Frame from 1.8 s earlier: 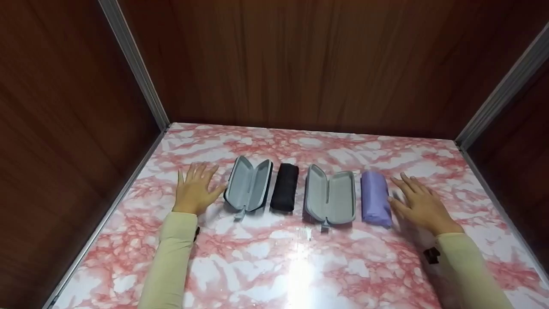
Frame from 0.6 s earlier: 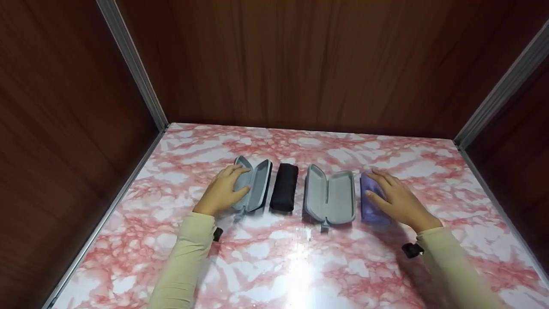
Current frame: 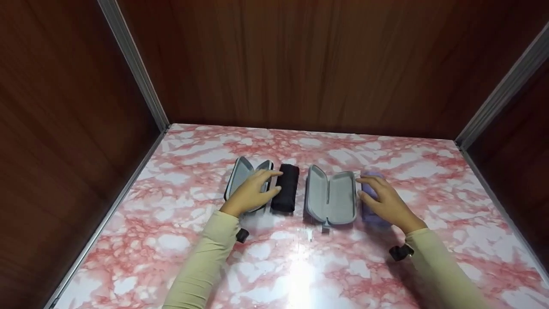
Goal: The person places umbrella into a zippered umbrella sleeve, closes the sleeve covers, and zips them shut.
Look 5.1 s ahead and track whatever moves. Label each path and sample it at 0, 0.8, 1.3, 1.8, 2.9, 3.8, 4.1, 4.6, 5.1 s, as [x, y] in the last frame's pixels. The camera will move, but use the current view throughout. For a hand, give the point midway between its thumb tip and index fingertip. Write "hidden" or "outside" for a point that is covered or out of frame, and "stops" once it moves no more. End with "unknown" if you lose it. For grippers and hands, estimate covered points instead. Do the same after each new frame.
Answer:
left hand: [286, 178] [313, 177] [317, 181] [320, 188] [325, 184] stops
right hand: [361, 183] [362, 181] [362, 182] [360, 186] [357, 192] [370, 182] [384, 184] [385, 190] [381, 192]

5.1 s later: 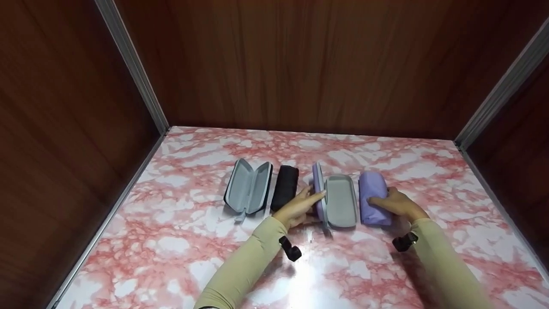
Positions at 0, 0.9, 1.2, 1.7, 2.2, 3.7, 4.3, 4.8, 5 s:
folded purple umbrella: [375, 198] [376, 192] [375, 188] [356, 191] [344, 196] [344, 200] [348, 205] hidden hidden
left hand: [325, 185] [326, 185] [326, 185] [326, 185] [326, 185] [330, 184] [334, 188] [339, 193] [340, 195]
right hand: [381, 193] [382, 182] [382, 177] [362, 181] [350, 186] [353, 190] [354, 191] stops

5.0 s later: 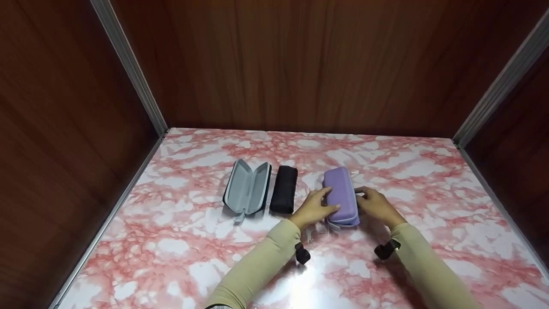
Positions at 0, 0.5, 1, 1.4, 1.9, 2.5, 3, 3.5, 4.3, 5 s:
purple zippered umbrella case: [341, 197] [341, 200] [341, 201] [341, 200] [342, 196] [342, 183] [342, 184] [342, 186] [339, 184] [338, 182]
left hand: [339, 194] [342, 195] [342, 196] [340, 196] [340, 191] [344, 188] [342, 187] [334, 186] [328, 181] [325, 174]
right hand: [356, 191] [357, 191] [354, 190] [353, 195] [350, 193] [351, 182] [352, 180] [358, 175] [354, 181] [353, 180]

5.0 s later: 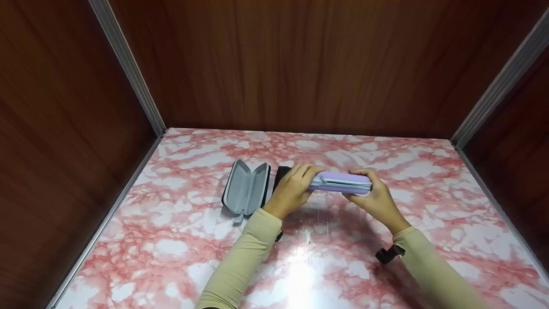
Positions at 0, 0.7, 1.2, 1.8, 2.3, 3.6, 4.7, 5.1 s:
purple zippered umbrella case: [337, 183] [334, 179] [332, 178] [332, 175] [331, 175] [323, 173] [321, 172] [318, 170]
left hand: [325, 174] [318, 171] [320, 170] [320, 169] [318, 168] [311, 167] [306, 167] [302, 167]
right hand: [352, 181] [342, 181] [328, 179] [323, 178] [329, 178] [336, 178] [341, 179] [347, 176]

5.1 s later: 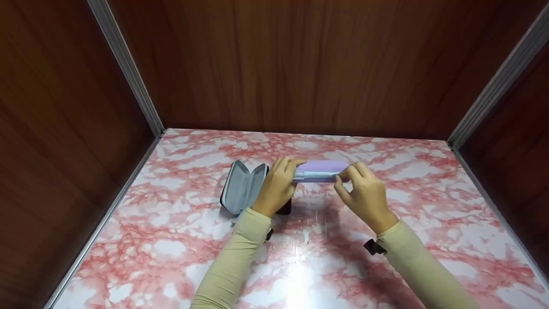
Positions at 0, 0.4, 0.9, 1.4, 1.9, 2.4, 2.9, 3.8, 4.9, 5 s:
left hand: [301, 167] [298, 167] [295, 167] [296, 166] [295, 167] [295, 166] [302, 166] [311, 170] [320, 172] [320, 172]
right hand: [345, 176] [349, 176] [352, 173] [354, 172] [355, 172] [355, 170] [349, 166] [338, 176] [332, 175] [331, 176]

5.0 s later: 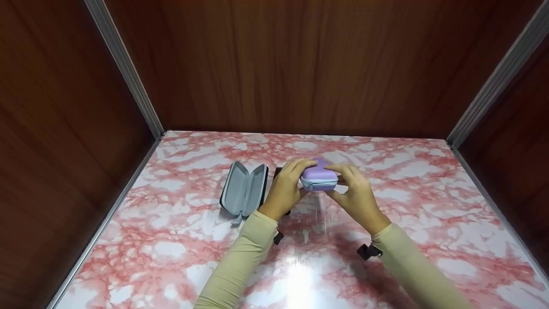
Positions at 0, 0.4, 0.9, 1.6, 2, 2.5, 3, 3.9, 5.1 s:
purple zippered umbrella case: [319, 175] [317, 174] [312, 169] [311, 168] [312, 168] [310, 166] stops
left hand: [318, 172] [317, 172] [312, 168] [313, 167] [312, 166] [310, 164] [309, 165] [306, 165] [310, 167]
right hand: [330, 176] [329, 176] [324, 180] [317, 180] [316, 180] [319, 180] [321, 180] [327, 177] [332, 177]

